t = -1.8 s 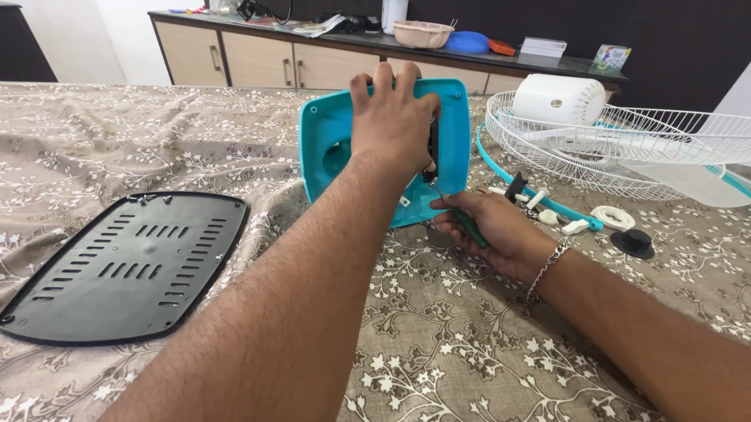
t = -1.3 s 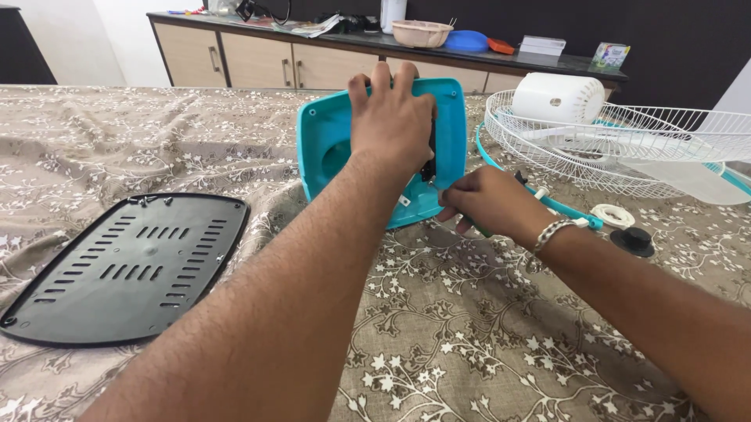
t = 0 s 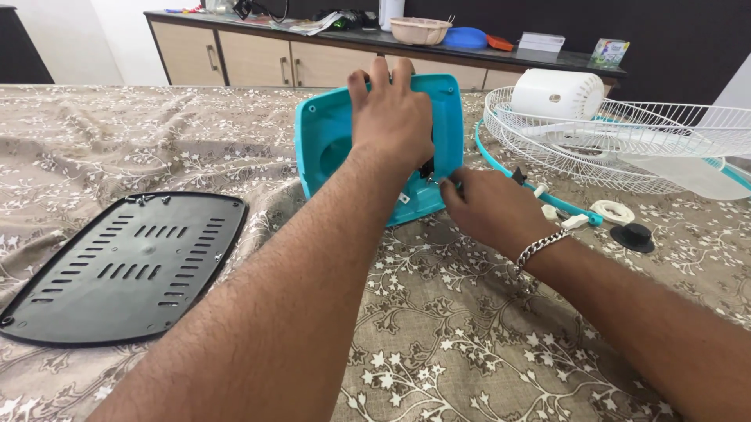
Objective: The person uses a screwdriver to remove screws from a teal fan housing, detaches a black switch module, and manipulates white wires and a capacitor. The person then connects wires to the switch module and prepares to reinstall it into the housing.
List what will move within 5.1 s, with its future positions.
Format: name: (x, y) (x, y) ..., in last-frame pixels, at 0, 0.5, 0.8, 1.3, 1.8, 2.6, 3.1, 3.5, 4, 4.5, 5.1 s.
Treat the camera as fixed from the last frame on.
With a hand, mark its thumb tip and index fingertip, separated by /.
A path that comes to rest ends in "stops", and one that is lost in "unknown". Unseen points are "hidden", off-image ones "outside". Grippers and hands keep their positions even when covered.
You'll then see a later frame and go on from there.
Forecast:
left hand: (409, 141)/(407, 125) (416, 150)/(426, 119) (414, 151)/(425, 122) (424, 153)/(421, 123) (417, 155)/(417, 123) (426, 157)/(420, 116) stops
right hand: (448, 188)/(457, 195) (436, 195)/(451, 181) (431, 185)/(453, 204) (431, 187)/(448, 193) (433, 188)/(438, 185) (434, 193)/(443, 188) (432, 188)/(446, 190) (433, 196)/(440, 179) (431, 192)/(441, 180) (432, 185)/(444, 186) (428, 191)/(442, 170)

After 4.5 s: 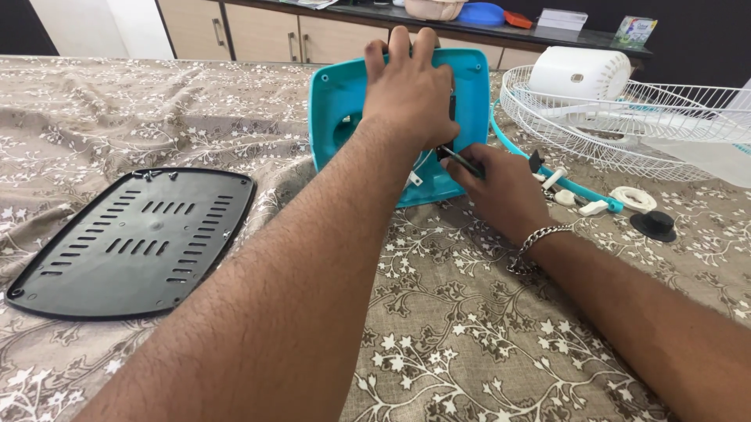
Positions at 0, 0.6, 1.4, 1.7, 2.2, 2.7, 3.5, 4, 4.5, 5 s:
green-handled screwdriver: (468, 165) (467, 162) (464, 166) (462, 164) (465, 160) (466, 161) (466, 162) (462, 167) (500, 164) (479, 183)
left hand: (439, 132)/(435, 92) (442, 134)/(433, 90) (442, 135)/(433, 92) (440, 134)/(433, 93) (440, 135)/(433, 91) (442, 135)/(436, 91) (438, 134)/(439, 87) (436, 133)/(439, 87) (469, 130)/(473, 98) (424, 169)/(417, 159)
right hand: (447, 166)/(459, 168) (443, 172)/(458, 151) (445, 175)/(454, 158) (442, 166)/(461, 170) (443, 172)/(459, 168) (448, 174)/(459, 159) (446, 173)/(452, 158) (448, 176)/(449, 161) (478, 131)/(473, 131) (463, 156)/(434, 168)

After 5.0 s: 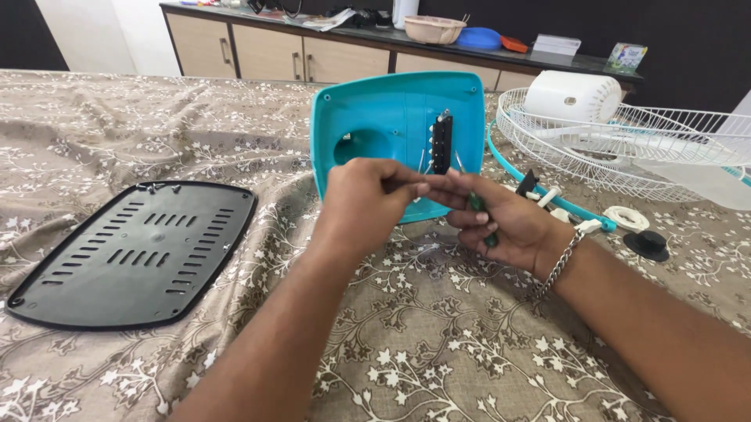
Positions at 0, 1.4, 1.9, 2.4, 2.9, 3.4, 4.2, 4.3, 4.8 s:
green-handled screwdriver: (475, 202) (479, 178) (481, 148) (492, 134) (493, 130) (493, 132) (491, 111) (489, 110) (474, 128)
left hand: (422, 187)/(416, 178) (392, 115)/(393, 85) (446, 133)/(443, 114) stops
right hand: (460, 176)/(433, 186) (473, 154)/(450, 157) (480, 140)/(464, 138) (472, 132)/(475, 131) (472, 128)/(478, 128) (473, 128)/(478, 127) (470, 114)/(478, 99) (475, 116)/(479, 100) (466, 136)/(460, 119)

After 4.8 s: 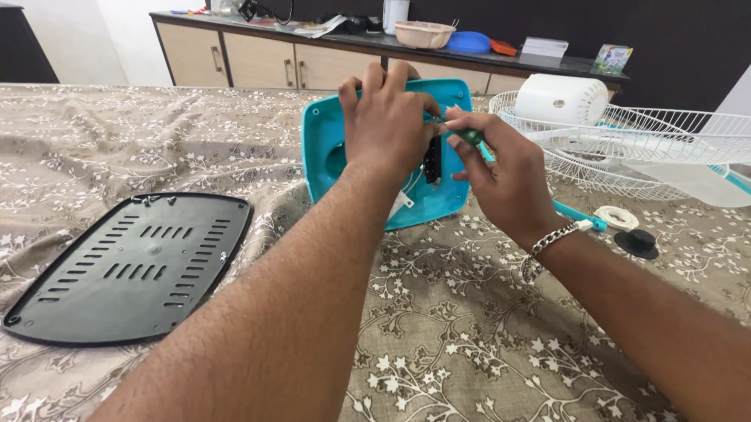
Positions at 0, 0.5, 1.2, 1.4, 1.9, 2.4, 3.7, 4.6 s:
green-handled screwdriver: (464, 134) (479, 135) (480, 138) (479, 136) (475, 127) (474, 131) (469, 128) (468, 129)
right hand: (456, 141)/(449, 125) (473, 140)/(483, 130) (475, 145)/(484, 145) (474, 144)/(485, 144) (465, 126)/(482, 126) (465, 130)/(481, 132) (446, 125)/(460, 120) (458, 129)/(453, 102)

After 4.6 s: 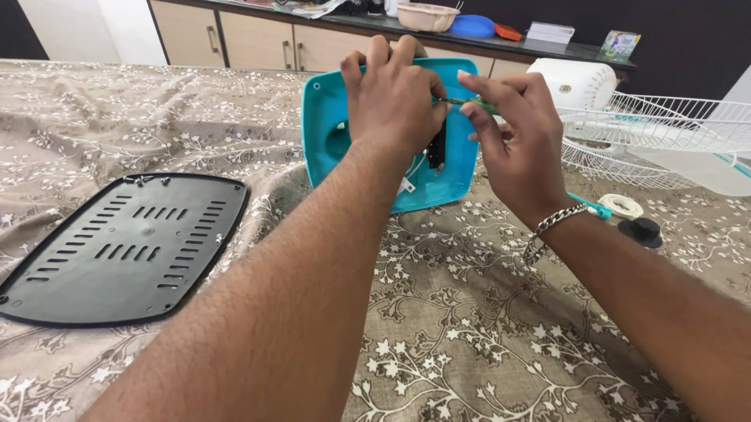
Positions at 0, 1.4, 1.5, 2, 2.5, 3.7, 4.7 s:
green-handled screwdriver: (478, 105) (484, 97) (485, 95) (491, 95) (484, 99) (507, 110) (462, 170)
small metal screw: hidden hidden hidden hidden hidden (447, 103) (464, 94)
left hand: (441, 109)/(438, 102) (446, 111)/(440, 98) (446, 112)/(440, 99) (446, 112)/(439, 100) (447, 111)/(440, 97) (445, 106)/(446, 98) (465, 98)/(453, 87)
right hand: (468, 105)/(464, 75) (475, 96)/(473, 69) (477, 103)/(477, 69) (490, 100)/(500, 71) (487, 109)/(483, 80) (504, 108)/(503, 93) (452, 180)/(454, 164)

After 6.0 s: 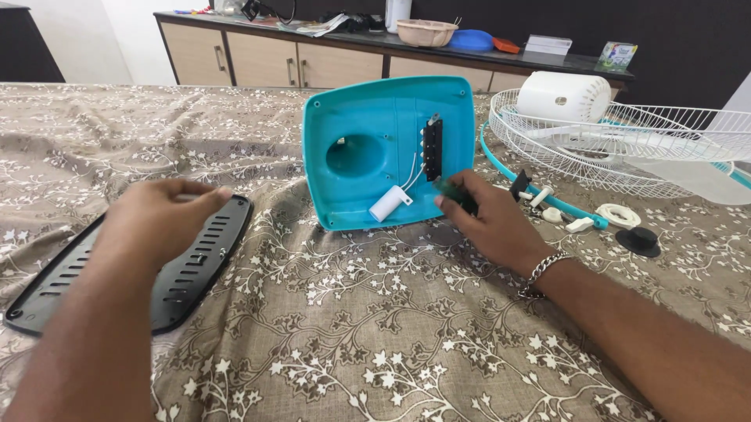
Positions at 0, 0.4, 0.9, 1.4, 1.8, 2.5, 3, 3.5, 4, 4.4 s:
teal fan base housing: (390, 152) (388, 152) (391, 148) (390, 150) (389, 152) (384, 145) (377, 140) (375, 142) stops
green-handled screwdriver: (455, 195) (478, 172) (449, 156) (451, 159) (471, 179) (515, 158) (507, 193) (509, 188) (511, 178) (475, 195)
black switch module with white buttons: (433, 148) (433, 148) (433, 140) (447, 140) (458, 165) (495, 177) (478, 207) (490, 211) (495, 208) hidden
white capacitor with wires: (388, 204) (388, 204) (388, 204) (388, 204) (388, 204) (394, 212) (387, 206) (389, 205) (420, 182) (423, 188)
left hand: (234, 196)/(213, 198) (348, 170)/(301, 142) (328, 162)/(309, 144) (327, 167)/(308, 150) (387, 188)/(370, 163) (399, 222)/(391, 205) (384, 219)/(385, 196) (385, 217)/(386, 194) (432, 186)/(419, 167) (433, 179)/(426, 169)
right hand: (440, 203)/(448, 194) (440, 182)/(457, 166) (417, 169)/(451, 147) (428, 167)/(442, 155) (445, 188)/(458, 170) (517, 161)/(494, 162) (491, 199)/(505, 189) (498, 207)/(514, 200) (494, 196)/(510, 177) (466, 206)/(465, 164)

